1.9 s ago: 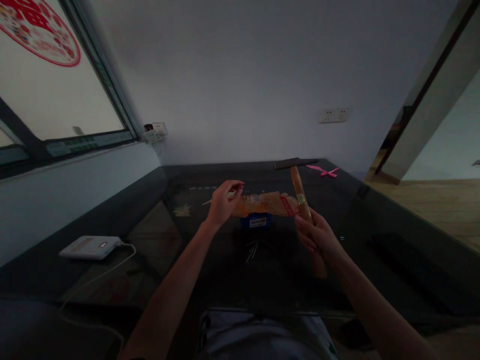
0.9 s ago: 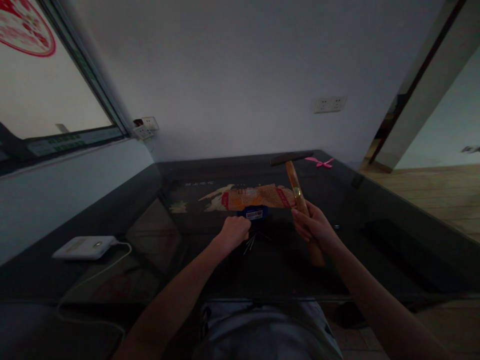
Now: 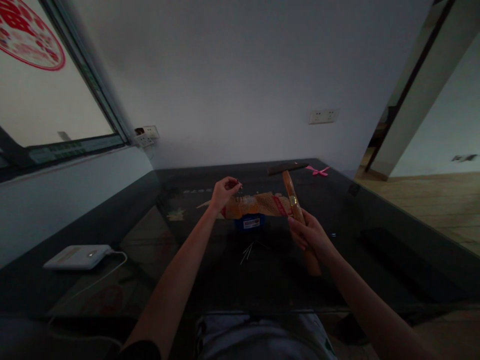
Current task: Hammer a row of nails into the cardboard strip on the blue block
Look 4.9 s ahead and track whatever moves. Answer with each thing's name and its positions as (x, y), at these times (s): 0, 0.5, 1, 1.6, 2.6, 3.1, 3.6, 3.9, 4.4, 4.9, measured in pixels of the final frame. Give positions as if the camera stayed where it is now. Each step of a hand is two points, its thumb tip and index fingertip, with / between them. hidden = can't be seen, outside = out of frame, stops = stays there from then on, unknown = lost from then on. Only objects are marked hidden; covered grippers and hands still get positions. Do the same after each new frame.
wooden-handled hammer: (295, 204) (292, 206) (289, 208) (278, 195) (279, 194) (278, 196) (278, 192) (277, 192) (281, 190) (287, 194)
small steel nail: (241, 189) (246, 198) stops
left hand: (241, 186)/(239, 185) (245, 196)/(244, 195) (247, 197)/(246, 195) stops
right hand: (288, 218)/(290, 217) (285, 221)/(288, 218) (281, 224)/(284, 219) (276, 210)/(278, 207) (281, 212)/(285, 208) (282, 212)/(285, 208) stops

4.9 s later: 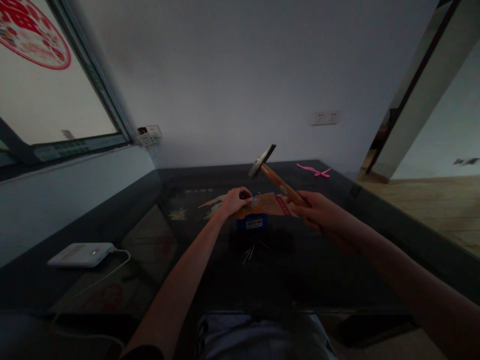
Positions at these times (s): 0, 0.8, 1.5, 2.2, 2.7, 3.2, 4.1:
wooden-handled hammer: (292, 195) (313, 203) (314, 202) (310, 203) (309, 205) (306, 206) (291, 191)
small steel nail: (260, 244) (263, 241) (265, 239) (272, 236) (254, 189) (255, 197) (255, 199)
left hand: (251, 201)/(252, 196) (262, 244)/(266, 241) (263, 239)/(268, 237) (268, 237)/(273, 235) (254, 187)/(253, 186) (255, 196)/(255, 195) (255, 197)/(255, 197)
right hand: (288, 210)/(290, 208) (304, 218)/(305, 218) (305, 215)/(307, 216) (301, 218)/(304, 218) (299, 218)/(303, 218) (296, 219)/(300, 219) (291, 205)/(297, 205)

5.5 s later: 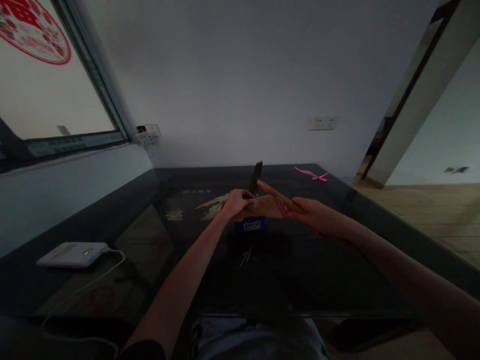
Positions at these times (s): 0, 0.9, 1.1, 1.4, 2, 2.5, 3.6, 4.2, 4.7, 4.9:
wooden-handled hammer: (285, 201) (300, 213) (302, 212) (300, 213) (299, 214) (300, 214) (299, 214) (296, 215) (295, 211) (298, 205)
small steel nail: (245, 253) (245, 253) (245, 253) (246, 253) (243, 241) (246, 235) (255, 194) (257, 199) stops
left hand: (253, 201)/(253, 199) (251, 229)/(253, 229) (247, 248)/(248, 248) (243, 257)/(243, 252) (239, 243)/(240, 244) (242, 239)/(245, 240) (254, 192)/(253, 191) (257, 196)/(257, 195) stops
right hand: (286, 215)/(291, 215) (291, 221)/(294, 221) (294, 221)/(298, 221) (293, 223)/(296, 222) (290, 225)/(295, 224) (291, 224)/(296, 223) (292, 225)/(295, 224) (288, 227)/(293, 226) (287, 224)/(292, 222) (290, 218)/(294, 216)

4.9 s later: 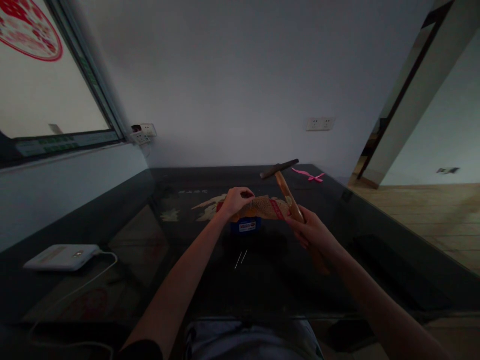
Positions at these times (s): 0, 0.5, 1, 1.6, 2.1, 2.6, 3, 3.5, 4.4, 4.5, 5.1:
wooden-handled hammer: (293, 206) (286, 200) (288, 194) (287, 201) (289, 198) (297, 199) (303, 211) (302, 214) (303, 214) (302, 214) (300, 216)
small steel nail: (238, 262) (238, 262) (238, 262) (238, 262) (238, 262) (238, 262) (238, 262) (238, 258) (256, 191) (257, 188) (257, 198)
left hand: (254, 198)/(254, 198) (254, 200)/(253, 199) (254, 200)/(253, 201) (254, 201)/(252, 201) (254, 201)/(252, 201) (255, 200)/(254, 193) (244, 218)/(245, 217) (237, 255)/(236, 257) (255, 190)/(255, 189) (256, 185)/(254, 185) (257, 195)/(256, 194)
right hand: (285, 219)/(289, 217) (286, 215)/(289, 212) (292, 212)/(293, 209) (292, 216)/(291, 213) (290, 216)/(291, 212) (296, 218)/(296, 214) (295, 226)/(298, 224) (295, 229)/(297, 227) (297, 228)/(299, 226) (297, 229)/(299, 226) (294, 231)/(296, 228)

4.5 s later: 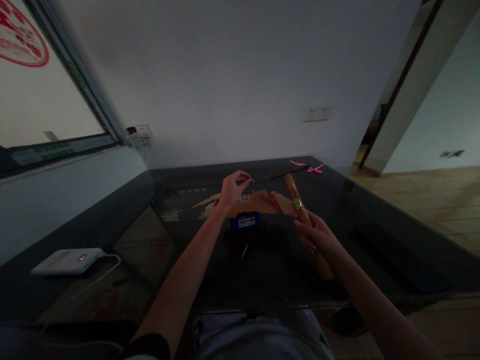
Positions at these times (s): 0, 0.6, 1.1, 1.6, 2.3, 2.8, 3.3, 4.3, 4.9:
wooden-handled hammer: (299, 207) (297, 210) (294, 209) (294, 206) (292, 208) (292, 208) (293, 192) stops
small steel nail: (253, 183) (254, 194) stops
left hand: (252, 181)/(251, 180) (254, 190)/(253, 189) (255, 193)/(254, 192) (254, 192)/(254, 191) (253, 192)/(253, 191) (253, 193)/(253, 192) stops
right hand: (294, 222)/(296, 220) (291, 224)/(293, 221) (289, 224)/(292, 222) (288, 221)/(291, 219) (287, 223)/(290, 221) (287, 223)/(290, 221) (291, 209)/(295, 206) stops

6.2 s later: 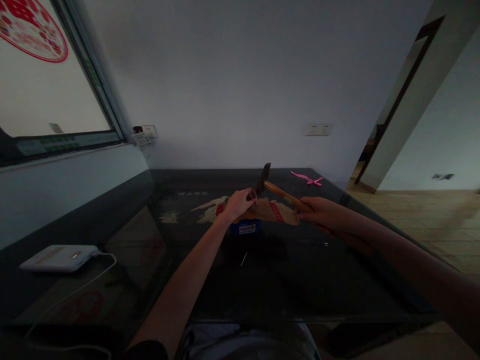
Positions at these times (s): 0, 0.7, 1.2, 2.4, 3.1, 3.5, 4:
wooden-handled hammer: (293, 201) (292, 200) (290, 203) (286, 201) (297, 205) (306, 220) (308, 220)
left hand: (255, 200)/(255, 198) (256, 201)/(255, 200) (256, 202)/(255, 200) (254, 204)/(252, 202) (249, 197)/(249, 186) (244, 253)/(249, 254) (242, 254)/(242, 256)
right hand: (297, 218)/(297, 215) (295, 216)/(296, 214) (294, 218)/(295, 216) (288, 218)/(290, 216) (296, 223)/(296, 219) (300, 234)/(300, 231) (302, 234)/(302, 231)

